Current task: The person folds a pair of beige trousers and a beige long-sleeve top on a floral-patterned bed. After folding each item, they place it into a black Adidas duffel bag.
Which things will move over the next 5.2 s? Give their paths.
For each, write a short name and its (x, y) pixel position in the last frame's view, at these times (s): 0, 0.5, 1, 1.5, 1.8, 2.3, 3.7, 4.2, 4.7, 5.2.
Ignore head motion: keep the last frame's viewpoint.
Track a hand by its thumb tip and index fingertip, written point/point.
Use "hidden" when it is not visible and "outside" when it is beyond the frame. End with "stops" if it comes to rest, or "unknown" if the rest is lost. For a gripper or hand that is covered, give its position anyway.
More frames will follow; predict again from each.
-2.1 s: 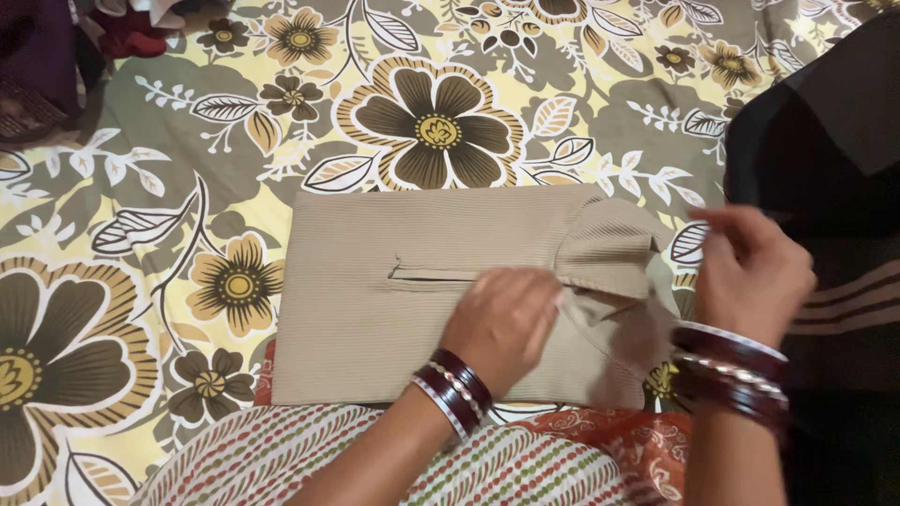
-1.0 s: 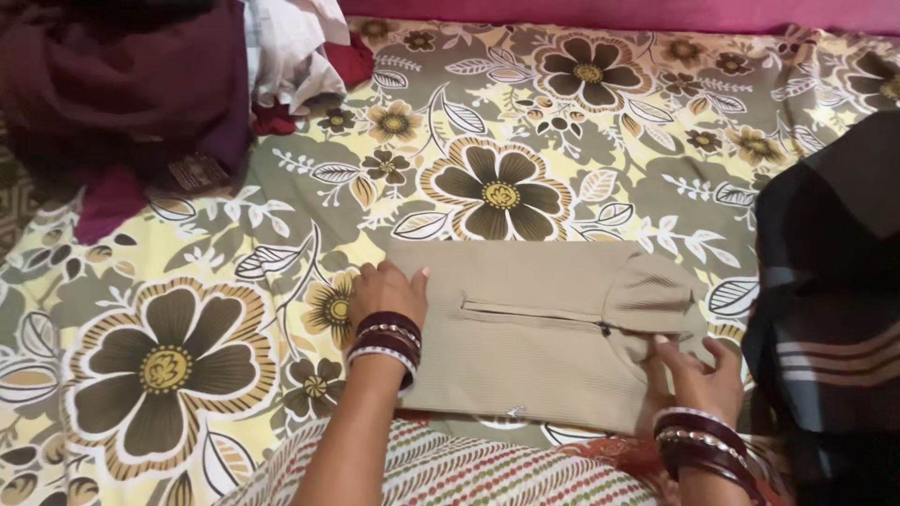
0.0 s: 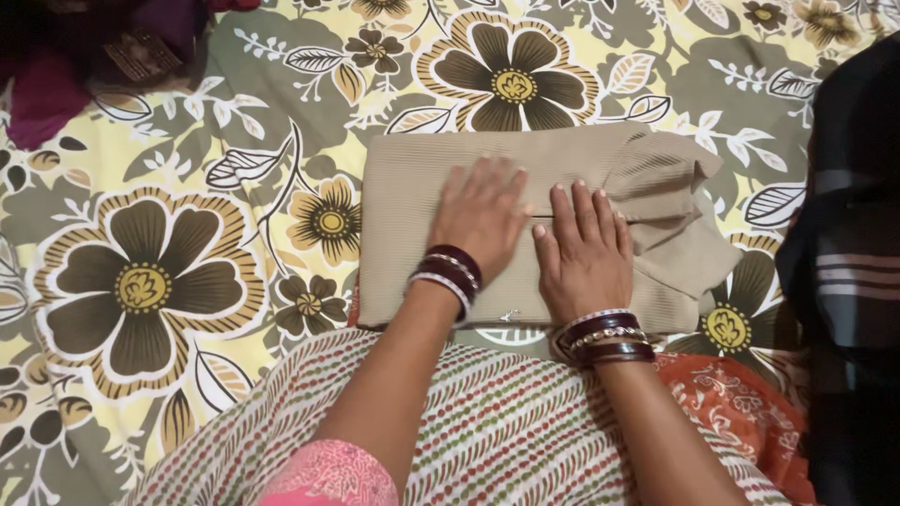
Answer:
beige ribbed long-sleeve top: (537, 232) (546, 245) (625, 235) (622, 220) (636, 262) (645, 246) (647, 259) (629, 244) (623, 240) (661, 211)
left hand: (517, 210)/(512, 171) (397, 213)/(373, 233) (609, 215)/(592, 170) (583, 194)/(551, 147) (672, 258)/(644, 204) (683, 258)/(669, 205) (634, 255)/(599, 201) (629, 207)/(627, 163) (604, 178)/(576, 134) (654, 249)/(634, 150)
right hand: (540, 231)/(558, 188) (546, 241)/(561, 201) (538, 250)/(551, 214) (556, 258)/(561, 236) (747, 248)/(737, 234) (710, 250)/(765, 203) (711, 264)/(769, 217) (636, 222)/(648, 181) (663, 190)/(698, 151) (662, 264)/(683, 221)

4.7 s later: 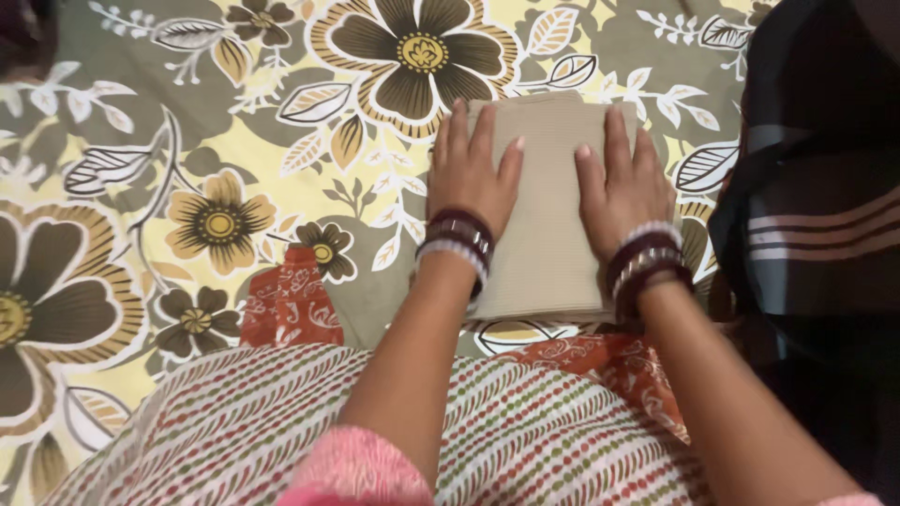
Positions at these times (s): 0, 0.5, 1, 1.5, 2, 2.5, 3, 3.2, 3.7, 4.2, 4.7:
beige ribbed long-sleeve top: (548, 211) (572, 178) (520, 220) (511, 204) (488, 195) (499, 213) (545, 202) outside outside (768, 318) (833, 342)
left hand: (523, 148)/(492, 103) (558, 217)/(534, 114) (518, 335)/(568, 272) (518, 234)/(525, 190) (434, 142)/(409, 103) (427, 189)/(407, 184) (440, 106)/(443, 130) outside outside (703, 278)/(683, 271) (791, 281)/(746, 254)
right hand: (582, 156)/(616, 114) (582, 233)/(602, 187) (654, 214)/(610, 213) (529, 231)/(538, 174) (537, 158)/(569, 117) (557, 215)/(580, 216) (671, 187)/(618, 182) outside outside (837, 319)/(841, 307) outside

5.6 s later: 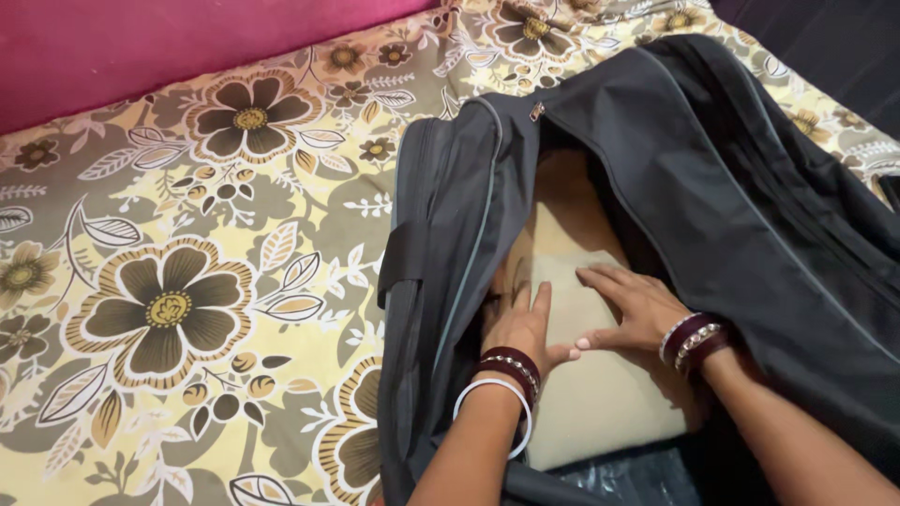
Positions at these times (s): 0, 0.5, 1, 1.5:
beige ribbed long-sleeve top: (598, 365) (605, 368) (595, 374) (586, 350)
left hand: (575, 358)/(541, 280) (567, 379)/(538, 312) (547, 343)/(506, 309) (573, 295)/(571, 245)
right hand: (581, 342)/(580, 268) (593, 366)/(579, 290) (584, 329)/(592, 297) (591, 286)/(602, 242)

